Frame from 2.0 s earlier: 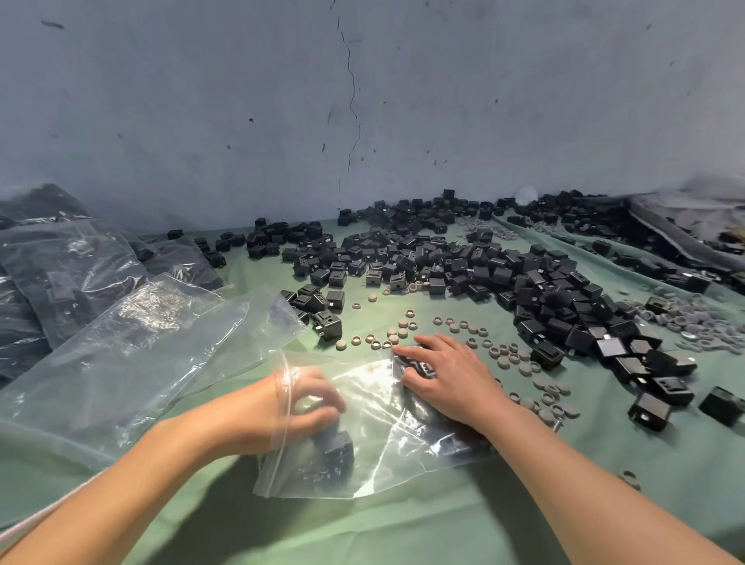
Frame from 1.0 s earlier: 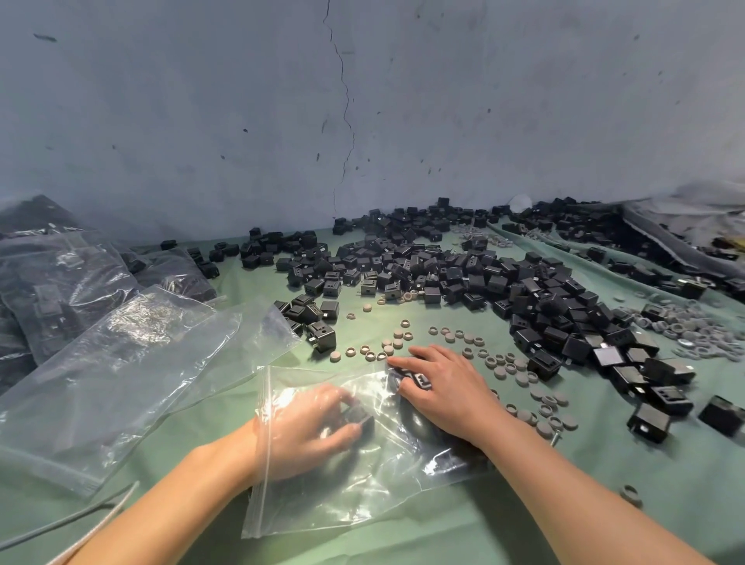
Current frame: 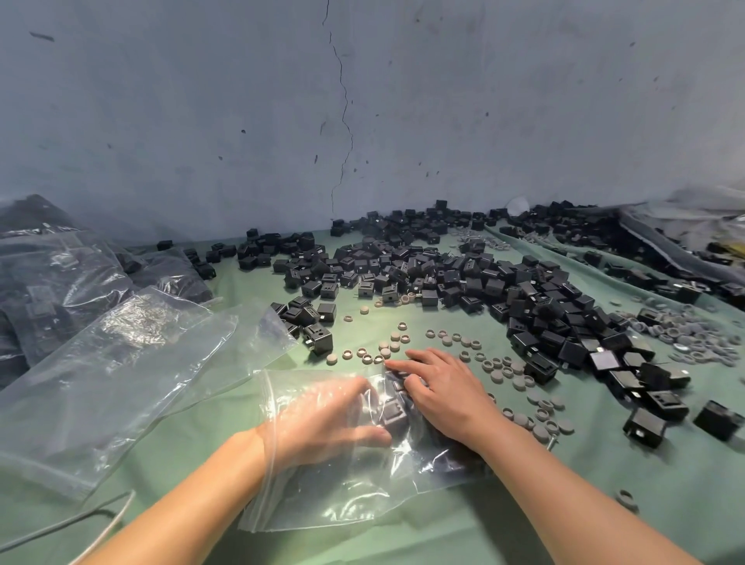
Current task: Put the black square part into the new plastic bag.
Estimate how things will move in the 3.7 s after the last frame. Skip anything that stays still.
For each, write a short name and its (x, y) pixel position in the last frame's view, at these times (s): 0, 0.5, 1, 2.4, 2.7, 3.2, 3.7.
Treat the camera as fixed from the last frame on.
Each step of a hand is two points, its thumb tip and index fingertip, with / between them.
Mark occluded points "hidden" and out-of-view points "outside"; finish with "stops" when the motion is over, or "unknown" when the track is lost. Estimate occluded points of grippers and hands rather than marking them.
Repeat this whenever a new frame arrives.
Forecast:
clear zip bag: (363, 450) (363, 440) (374, 428) (367, 431) (366, 438) (370, 432) (361, 432)
black square part: hidden hidden hidden (357, 415) (354, 445) hidden hidden
left hand: (392, 436)/(381, 408) (383, 418)/(381, 405) (397, 400)/(364, 403) (364, 429)/(374, 397) (379, 455)/(383, 443) (361, 471)/(379, 479) (340, 455)/(340, 433)

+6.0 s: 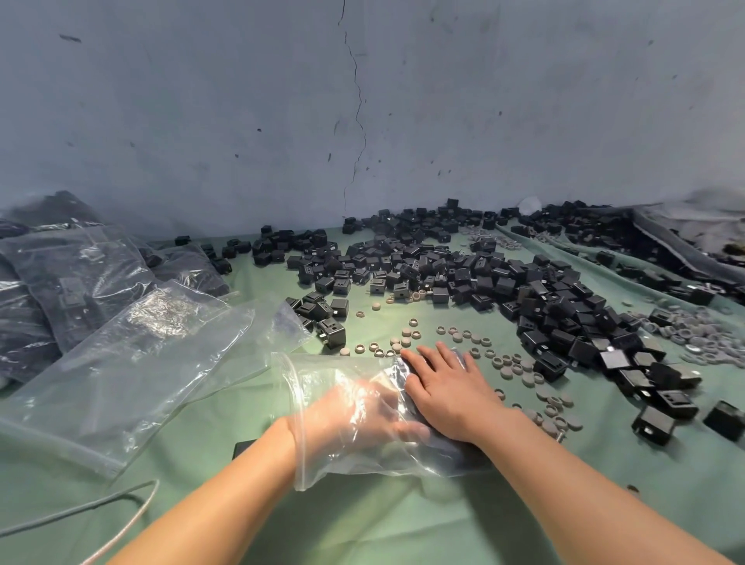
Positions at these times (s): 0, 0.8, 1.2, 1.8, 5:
black square part: (244, 451) (239, 421) (302, 422) (362, 436) hidden
left hand: (420, 451)/(407, 437) (247, 437)/(256, 421) (322, 444)/(331, 430) (363, 433)/(377, 401) unknown

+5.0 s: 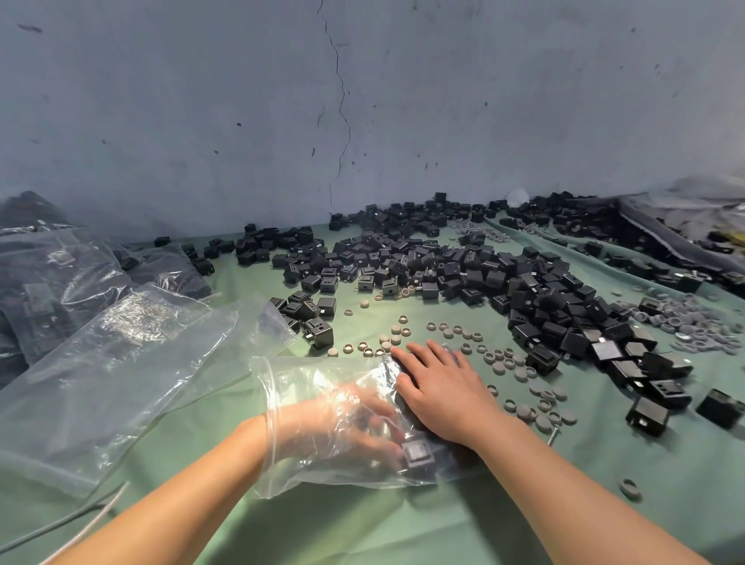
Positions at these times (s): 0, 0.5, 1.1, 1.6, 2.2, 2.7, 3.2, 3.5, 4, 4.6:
handful of black square parts: (293, 310) (293, 310) (293, 310) (293, 310) (293, 310) (292, 312) (287, 318) (287, 318) (284, 313) (291, 330)
right hand: (400, 370)/(391, 340) (397, 370)/(390, 338) (397, 383)/(397, 346) (392, 387)/(393, 348) (317, 336)/(322, 295) (302, 331)/(304, 292) (302, 331)/(304, 295) (302, 331)/(305, 294) (307, 333)/(315, 292) (310, 337)/(323, 298)

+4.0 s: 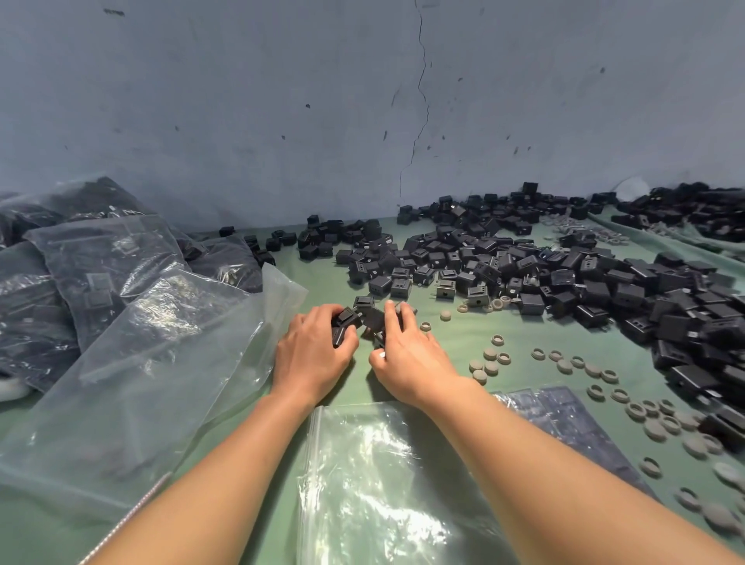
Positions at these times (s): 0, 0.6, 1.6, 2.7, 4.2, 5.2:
clear zip bag: (458, 483) (458, 483) (458, 483) (458, 483) (501, 502) (458, 483)
handful of black square parts: (355, 326) (364, 351) (365, 333) (122, 532) outside hidden
left hand: (352, 326)/(341, 309) (377, 358)/(357, 311) (363, 322)/(339, 325) (210, 411)/(259, 367) (359, 493)/(370, 445) (428, 452)/(421, 425)
right hand: (379, 349)/(389, 299) (382, 355)/(399, 307) (384, 350)/(394, 315) (174, 406)/(211, 331) (415, 425)/(403, 381) (508, 401)/(495, 368)

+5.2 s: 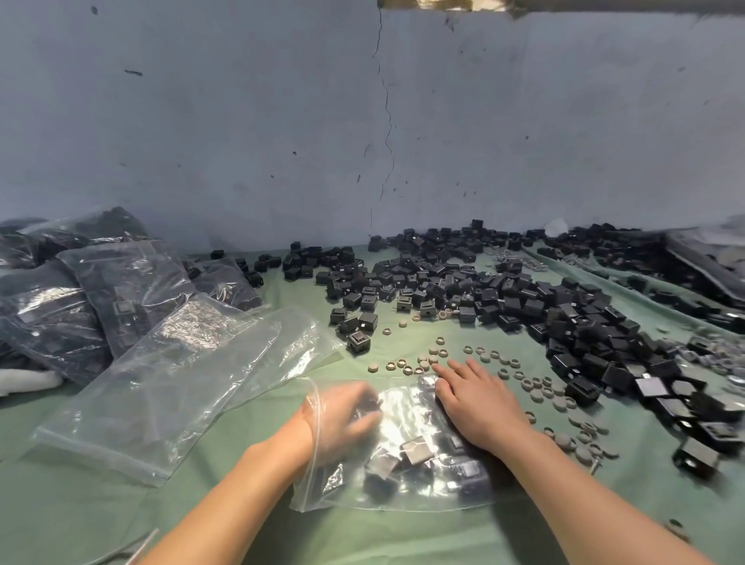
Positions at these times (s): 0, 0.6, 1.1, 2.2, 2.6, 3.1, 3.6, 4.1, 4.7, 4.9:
clear zip bag: (407, 445) (404, 449) (401, 449) (398, 448) (400, 447) (400, 450) (393, 451) stops
black square part: (368, 404) (371, 412) (377, 409) (412, 390) stops
black square part: (417, 453) (417, 453) (417, 453) (417, 453) (415, 444) (390, 413) (391, 421) (391, 414) (412, 406) (413, 404)
left hand: (381, 409)/(378, 395) (364, 414)/(374, 400) (364, 415)/(374, 420) (386, 422)/(391, 412) (421, 459)/(427, 419) (400, 418)/(407, 400) (403, 434)/(400, 414) (402, 424)/(412, 412) (416, 417)/(402, 402) (414, 412)/(399, 407)

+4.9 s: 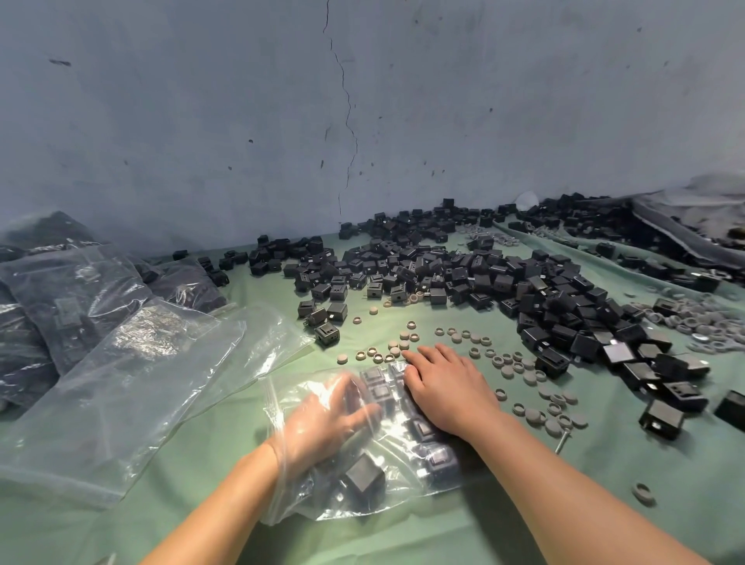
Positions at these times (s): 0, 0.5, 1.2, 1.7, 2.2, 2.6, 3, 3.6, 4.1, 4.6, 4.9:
black square part: (363, 474) (363, 474) (353, 461) (352, 414) (346, 438) (362, 425) (383, 427) (387, 423) (390, 415) stops
left hand: (381, 402)/(367, 397) (378, 403)/(368, 380) (369, 473)/(364, 460) (358, 431)/(364, 400) (358, 455)/(375, 427) (363, 439)/(377, 416) (387, 443)/(376, 422) (393, 453)/(366, 439) (386, 428)/(371, 430) (372, 419)/(371, 420) (319, 429)/(331, 414)

